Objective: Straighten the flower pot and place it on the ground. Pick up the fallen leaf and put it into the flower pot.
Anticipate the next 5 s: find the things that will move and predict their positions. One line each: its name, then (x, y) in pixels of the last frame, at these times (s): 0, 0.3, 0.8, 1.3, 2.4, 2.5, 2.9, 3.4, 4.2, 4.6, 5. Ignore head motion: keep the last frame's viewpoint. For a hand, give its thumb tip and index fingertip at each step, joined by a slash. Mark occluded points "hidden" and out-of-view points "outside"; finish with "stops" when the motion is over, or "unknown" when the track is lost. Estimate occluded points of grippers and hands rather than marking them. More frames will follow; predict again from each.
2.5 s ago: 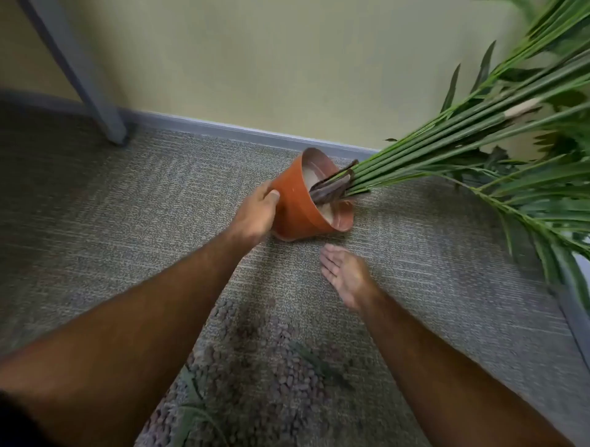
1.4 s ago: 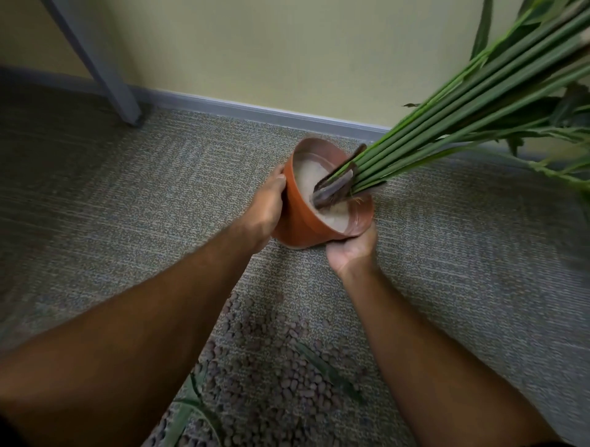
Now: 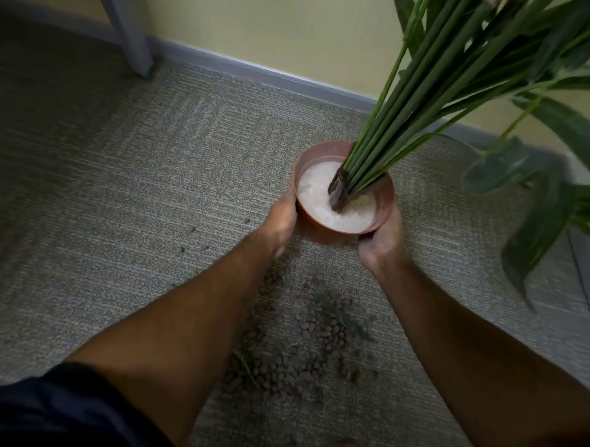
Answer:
forked green leaf: (240, 359) (240, 359) (240, 359) (240, 359) (226, 349) (229, 349) (238, 355) (247, 346) (295, 312) (315, 262) (317, 203)
long narrow green leaf: (344, 319) (344, 319) (344, 319) (344, 319) (339, 314) (339, 316) (336, 320) (329, 322) (288, 345) (354, 274) (395, 199)
left hand: (300, 191)/(320, 194) (294, 211)/(300, 197) (247, 285)/(261, 268) (256, 300)/(280, 282) (216, 350)/(227, 312) (211, 345)/(227, 312) (213, 347)/(227, 320) (217, 342)/(228, 331) (292, 324)/(300, 322) (307, 270)/(302, 263) (292, 209)/(305, 198)
right hand: (377, 199)/(361, 191) (379, 210)/(363, 204) (366, 268)/(344, 263) (335, 332)/(325, 331) (345, 331)/(347, 318) (346, 332)/(347, 320) (344, 333)/(341, 320) (341, 333)/(334, 336) (294, 340)/(292, 334) (345, 281)/(345, 288) (396, 209)/(393, 199)

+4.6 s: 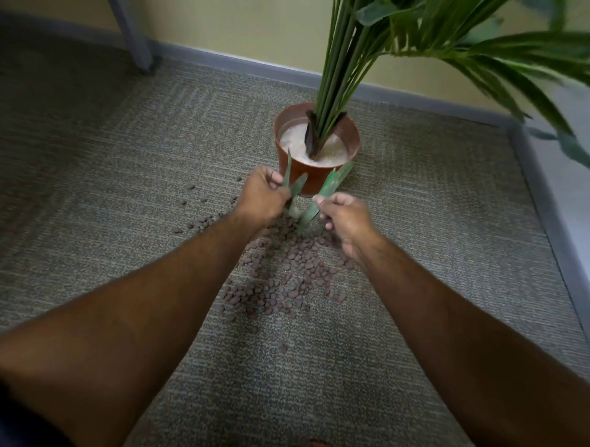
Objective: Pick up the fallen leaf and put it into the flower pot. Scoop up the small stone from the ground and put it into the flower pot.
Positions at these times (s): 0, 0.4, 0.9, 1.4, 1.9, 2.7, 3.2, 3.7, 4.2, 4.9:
forked green leaf: (292, 182) (291, 135) (304, 131) (303, 132) (296, 144) stops
long narrow green leaf: (325, 194) (356, 135) (338, 153) (327, 160) stops
small brown clay pebbles: (281, 269) (281, 269) (281, 269) (281, 269) (281, 269) (284, 263) (281, 273) (282, 290) (282, 275) (284, 278)
left hand: (286, 190)/(281, 182) (271, 144)/(280, 130) (291, 128)/(298, 125) (299, 130)/(301, 117) (278, 200)/(275, 180) (260, 254)/(248, 227) (279, 271)/(270, 240) (286, 317)/(285, 260) (280, 281)/(280, 252) (282, 278)/(283, 260)
right hand: (318, 198)/(318, 203) (357, 143)/(354, 134) (346, 129)/(341, 126) (339, 143)/(336, 139) (338, 209)/(350, 187) (320, 250)/(338, 234) (292, 264)/(300, 242) (288, 314)/(288, 273) (289, 282)/(290, 263) (288, 273)/(295, 272)

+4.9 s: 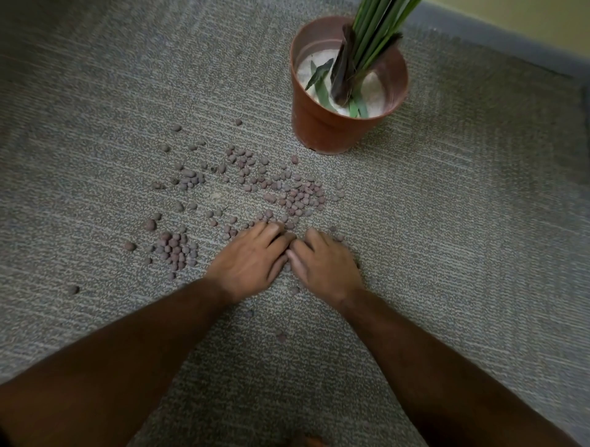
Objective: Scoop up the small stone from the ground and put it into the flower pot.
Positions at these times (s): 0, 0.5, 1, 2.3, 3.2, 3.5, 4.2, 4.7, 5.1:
small brown clay pebbles: (288, 256) (292, 257) (295, 252) (362, 86) (365, 91) (356, 100) (300, 263) (283, 258) (281, 259)
left hand: (286, 255)/(288, 233) (290, 248)/(282, 242) (297, 236)/(285, 241) (330, 78)/(340, 66) (322, 46)/(363, 39) (329, 33)/(373, 29) (287, 293)/(294, 227) (286, 276)/(287, 220) (282, 273)/(285, 237)
right hand: (293, 251)/(301, 249) (296, 243)/(303, 247) (302, 233)/(307, 238) (390, 81)/(363, 67) (412, 45)/(357, 44) (417, 52)/(384, 75) (296, 293)/(332, 245) (283, 266)/(300, 229) (285, 266)/(298, 241)

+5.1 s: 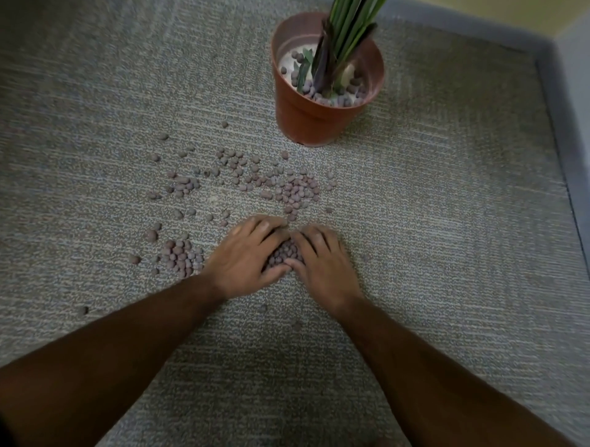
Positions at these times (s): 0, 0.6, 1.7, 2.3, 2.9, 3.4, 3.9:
small brown clay pebbles: (285, 253) (285, 254) (301, 218) (306, 176) (346, 76) (336, 89) (329, 91)
left hand: (289, 265)/(287, 231) (290, 254)/(279, 244) (271, 173)/(271, 191) (279, 145)/(293, 146) (311, 43)/(343, 33) outside/(323, 27) (286, 89)/(299, 75)
right hand: (290, 258)/(299, 233) (295, 253)/(296, 245) (326, 198)/(320, 201) (328, 152)/(320, 151) (365, 70)/(353, 59) (380, 42)/(342, 31) (377, 77)/(369, 87)

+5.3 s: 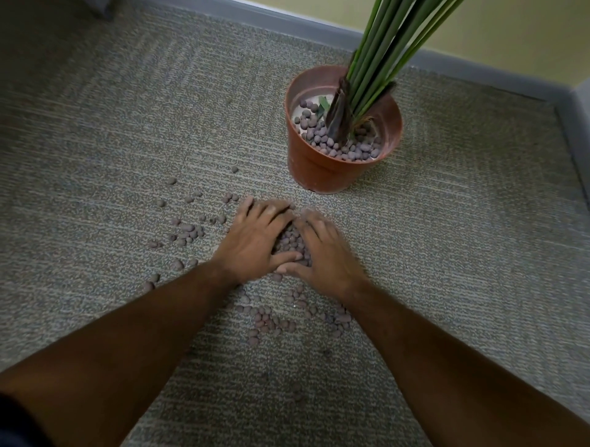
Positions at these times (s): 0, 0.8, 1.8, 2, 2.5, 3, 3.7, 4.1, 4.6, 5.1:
small brown clay pebbles: (290, 242) (292, 265) (320, 272) (315, 282) (351, 151) (345, 141) (345, 141) (296, 294) (296, 305) (288, 308)
left hand: (300, 253)/(291, 214) (297, 259)/(287, 246) (309, 222)/(302, 239) (301, 228)/(297, 248) (295, 76)/(314, 95) (304, 46)/(315, 64) (292, 372)/(271, 279) (299, 302)/(288, 252) (301, 313)/(301, 269) (283, 306)/(285, 284)
right hand: (279, 265)/(297, 219) (285, 276)/(306, 264) (343, 258)/(336, 261) (325, 273)/(325, 268) (404, 133)/(384, 138) (426, 88)/(391, 106) (369, 328)/(402, 309) (302, 299)/(317, 267) (290, 315)/(310, 265) (278, 317)/(293, 278)

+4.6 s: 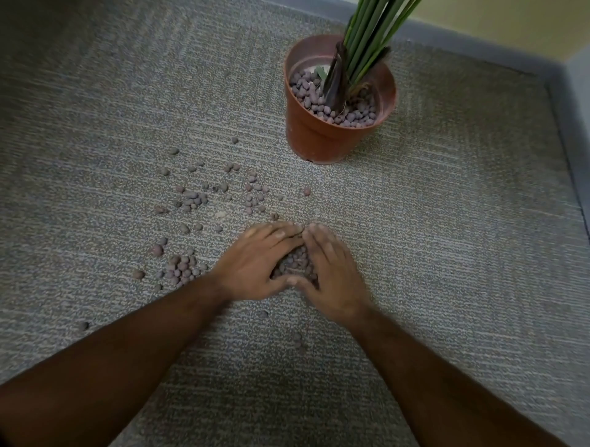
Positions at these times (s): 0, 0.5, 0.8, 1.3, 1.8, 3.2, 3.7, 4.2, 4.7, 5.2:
small brown clay pebbles: (296, 264) (288, 266) (286, 268) (289, 268) (289, 261) (318, 94) (317, 95) (316, 96) (316, 96) (211, 264)
left hand: (301, 272)/(300, 233) (284, 267)/(285, 247) (281, 268)/(282, 257) (286, 263)/(287, 253) (296, 241)/(282, 250) (295, 73)/(304, 57) unknown
right hand: (291, 273)/(308, 230) (280, 276)/(292, 242) (289, 271)/(293, 261) (292, 271)/(298, 270) (291, 255)/(300, 259) (337, 93)/(328, 74) unknown

